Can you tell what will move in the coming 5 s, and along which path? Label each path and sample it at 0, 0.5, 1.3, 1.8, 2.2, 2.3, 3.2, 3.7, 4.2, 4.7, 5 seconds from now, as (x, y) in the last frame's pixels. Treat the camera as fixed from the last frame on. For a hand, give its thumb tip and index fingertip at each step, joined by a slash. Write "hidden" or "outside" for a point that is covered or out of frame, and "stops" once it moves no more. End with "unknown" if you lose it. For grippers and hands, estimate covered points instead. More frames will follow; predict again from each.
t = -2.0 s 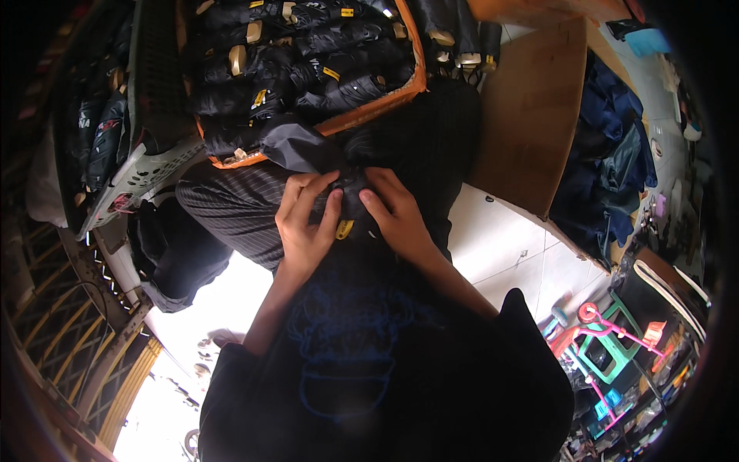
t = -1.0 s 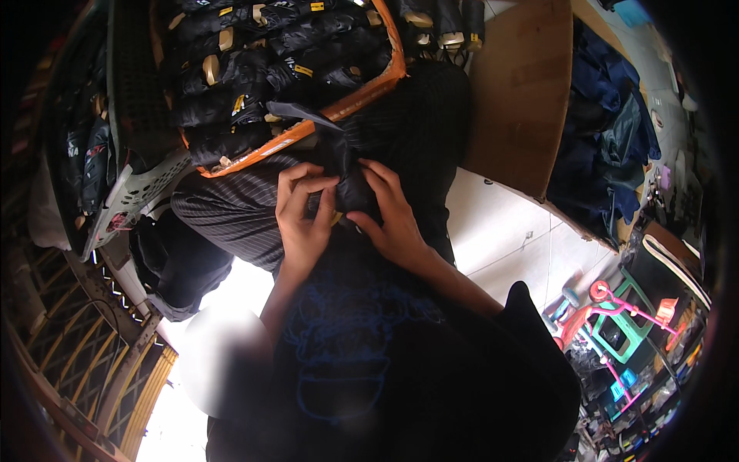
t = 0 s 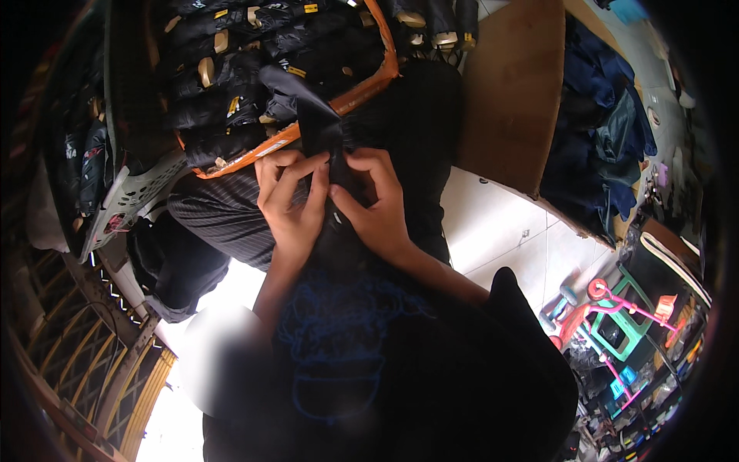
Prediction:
black folded umbrella: (341, 199) (346, 215) (350, 219) (358, 210) (359, 212) (360, 212) (347, 218) (337, 220) (343, 222) stops
black umbrella sleeve: (314, 113) (316, 124) (338, 125) (356, 137) (355, 140) (356, 140) (331, 156) (313, 153) (319, 169) (318, 159) (331, 160)
left hand: (323, 169)/(322, 159) (330, 190)/(331, 182) (336, 198)/(335, 187) (356, 206)/(340, 167) (351, 205)/(335, 177) (351, 205)/(337, 177) (356, 199)/(362, 184) (304, 179)/(349, 167) (352, 218)/(360, 196) (326, 203)/(340, 188) (335, 212)/(338, 185)
right hand: (333, 190)/(346, 162) (353, 180)/(349, 170) (358, 190)/(360, 184) (364, 174)/(362, 158) (351, 191)/(350, 161) (352, 194)/(349, 166) (358, 229)/(351, 221) (346, 228)/(336, 214) (354, 240)/(348, 216) (368, 224)/(364, 213) (368, 224)/(365, 218)

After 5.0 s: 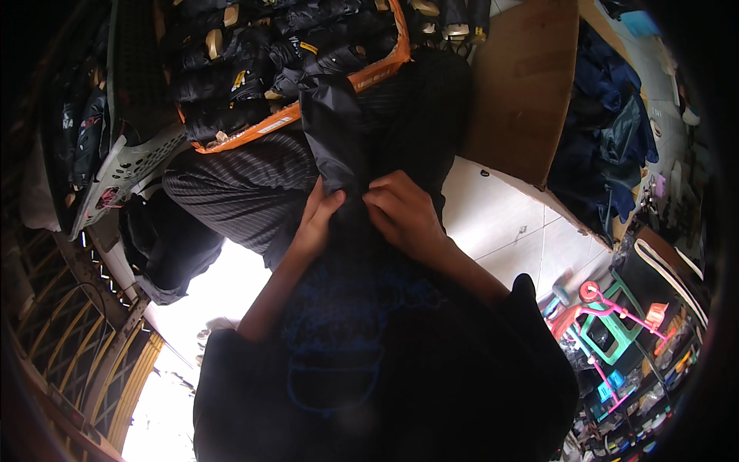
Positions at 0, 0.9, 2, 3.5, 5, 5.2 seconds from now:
black folded umbrella: (350, 202) (366, 202) (352, 188) (307, 175) (256, 136) (256, 137)
black umbrella sleeve: (337, 139) (362, 151) (343, 157) (285, 160) (230, 120) (234, 123)
left hand: (338, 192)/(341, 166) (347, 202)/(349, 201) (368, 205)/(373, 159) (360, 204)/(345, 158) (239, 134)/(284, 113) (250, 136)/(287, 119)
right hand: (372, 206)/(369, 199) (386, 207)/(387, 199) (349, 222)/(351, 179) (374, 136)/(331, 137) (325, 177)/(309, 155) (320, 182)/(307, 151)

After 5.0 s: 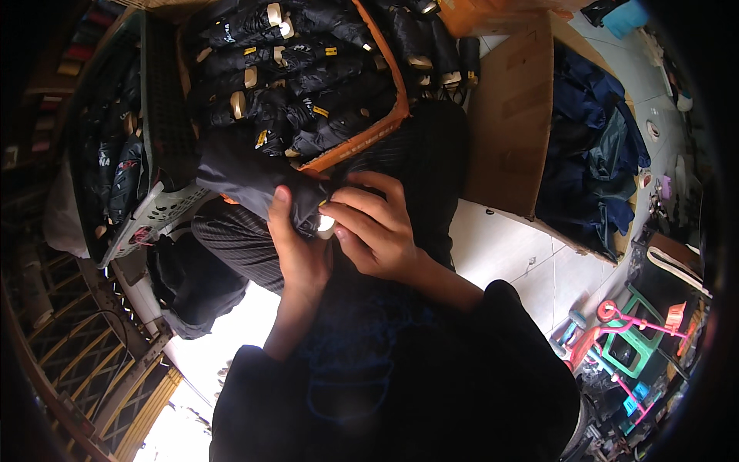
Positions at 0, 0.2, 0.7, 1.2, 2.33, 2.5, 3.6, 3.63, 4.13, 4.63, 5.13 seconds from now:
black folded umbrella: (283, 193) (282, 194) (292, 181) (289, 183) (320, 169) (330, 153) hidden hidden hidden hidden hidden
black umbrella sleeve: (261, 179) (264, 181) (279, 170) (277, 174) (311, 162) (325, 147) hidden hidden hidden hidden hidden
black folded umbrella: (331, 132) (331, 132) (331, 132) (331, 132) (331, 132) (331, 132) (331, 128) (335, 124) (386, 76) (401, 76) (344, 85)
black folded umbrella: (248, 174) (248, 174) (248, 174) (248, 174) (248, 174) (248, 174) (248, 170) (249, 170) (250, 170) (232, 152) (260, 127)
left hand: (269, 191)/(305, 173) (278, 192)/(307, 178) (284, 191)/(324, 171) (296, 196)/(323, 183) (335, 173)/(322, 141) (340, 153)/(327, 124) (266, 185)/(246, 157) (265, 186)/(245, 157) (260, 184)/(238, 159) (222, 172)/(213, 161) (260, 106)/(251, 96)
right hand: (340, 227)/(327, 209) (337, 231)/(325, 206) (369, 219)/(362, 202) (359, 231)/(339, 209) (363, 190)/(347, 170) (385, 173)/(362, 152) (348, 129)/(353, 104) (352, 122)/(359, 100) (431, 81)/(408, 82) (439, 82)/(411, 80) (376, 78)/(381, 71)

